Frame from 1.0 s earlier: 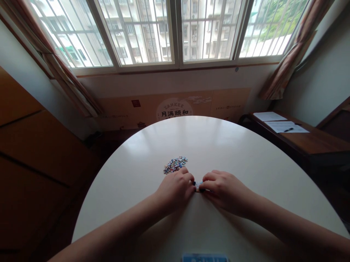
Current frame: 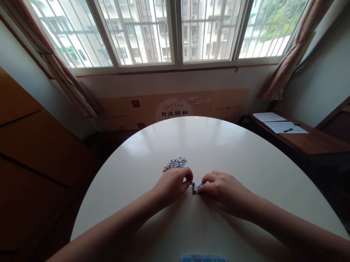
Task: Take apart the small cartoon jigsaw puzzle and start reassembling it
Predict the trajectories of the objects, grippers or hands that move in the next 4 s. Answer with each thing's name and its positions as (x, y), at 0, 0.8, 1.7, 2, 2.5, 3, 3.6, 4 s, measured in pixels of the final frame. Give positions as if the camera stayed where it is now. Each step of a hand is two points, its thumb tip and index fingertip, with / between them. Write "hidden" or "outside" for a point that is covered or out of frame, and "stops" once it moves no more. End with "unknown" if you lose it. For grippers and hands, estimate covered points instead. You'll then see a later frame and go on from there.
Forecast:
small multicolored jigsaw piece: hidden (194, 191) (193, 191) (194, 190) (194, 190) (194, 190) (173, 165) hidden
left hand: (188, 181)/(191, 184) (189, 181)/(192, 183) (190, 181)/(191, 180) (191, 190)/(192, 190) (190, 192)/(191, 191) (191, 193)/(192, 190) (172, 167)/(170, 167) (187, 180)/(188, 181)

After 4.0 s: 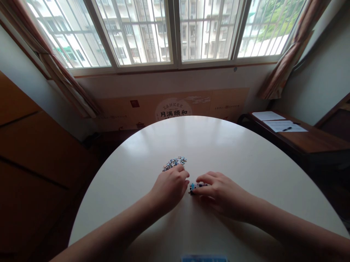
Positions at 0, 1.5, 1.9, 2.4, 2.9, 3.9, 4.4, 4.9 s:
left hand: (186, 180)/(187, 181) (189, 190)/(193, 187) (188, 189)/(193, 187) (190, 187)/(190, 189) (189, 187)/(191, 189) (189, 186)/(191, 190) (172, 159)/(174, 159) (172, 161)/(174, 161)
right hand: (202, 197)/(192, 197) (204, 197)/(200, 202) (204, 196)/(197, 200) stops

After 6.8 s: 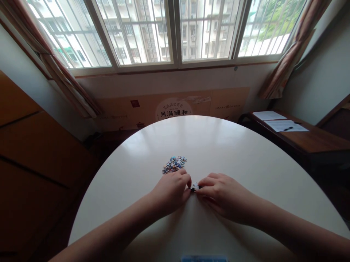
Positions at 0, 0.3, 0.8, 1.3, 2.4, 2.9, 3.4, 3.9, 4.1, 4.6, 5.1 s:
navy blue jigsaw piece: (192, 190) (192, 188) (192, 186) (185, 179) (188, 167) (187, 164) hidden hidden hidden hidden hidden
left hand: (187, 191)/(189, 190) (186, 188)/(188, 191) (189, 186)/(188, 190) (180, 173)/(179, 179) (183, 178)/(190, 170) (183, 179)/(190, 166) (192, 185)/(194, 186) (191, 186)/(194, 187) (192, 187)/(195, 187) (192, 188)/(194, 185) (193, 187)/(191, 187)
right hand: (203, 197)/(197, 200) (203, 198)/(196, 200) (203, 198)/(197, 200) (204, 198)/(197, 200) (203, 198)/(195, 199) (203, 197)/(195, 200) (205, 197)/(205, 204) (203, 198)/(202, 202) (204, 199)/(204, 205) (203, 197)/(201, 203) (203, 197)/(200, 202)

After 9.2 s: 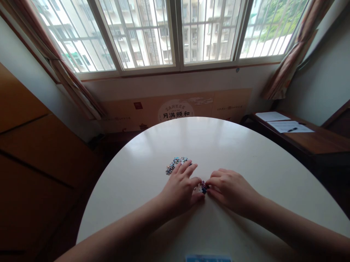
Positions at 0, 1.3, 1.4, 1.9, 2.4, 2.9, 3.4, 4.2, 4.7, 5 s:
left hand: (203, 195)/(201, 184) (201, 190)/(202, 185) (201, 192)/(203, 185) (201, 193)/(202, 185) (200, 194)/(201, 184) (201, 193)/(206, 183) (201, 194)/(206, 183) (200, 182)/(200, 184) (189, 174)/(191, 176) (190, 173)/(192, 173)
right hand: (210, 189)/(208, 190) (209, 187)/(208, 190) (208, 187)/(208, 190) (208, 187)/(208, 190) (206, 187)/(208, 190) (206, 186)/(203, 187) (207, 185)/(203, 187) (209, 181)/(205, 183) (209, 176)/(206, 179) (208, 184)/(207, 189)

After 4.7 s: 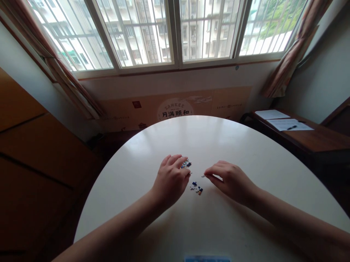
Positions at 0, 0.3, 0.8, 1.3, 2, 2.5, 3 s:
blue patterned jigsaw piece: (203, 175) (204, 185) (206, 187) (208, 186) (206, 177) (200, 178) hidden
left hand: (188, 173)/(190, 176) (188, 172)/(190, 172) (190, 177)/(190, 181) (188, 176)/(191, 177) (201, 202)/(199, 205) (170, 159)/(176, 163) (154, 148)/(158, 146)
right hand: (208, 176)/(205, 178) (206, 183)/(206, 188) (208, 184)/(205, 185) (211, 185)/(210, 188) (218, 183)/(211, 187) (205, 189)/(201, 192) (201, 195)/(191, 187)

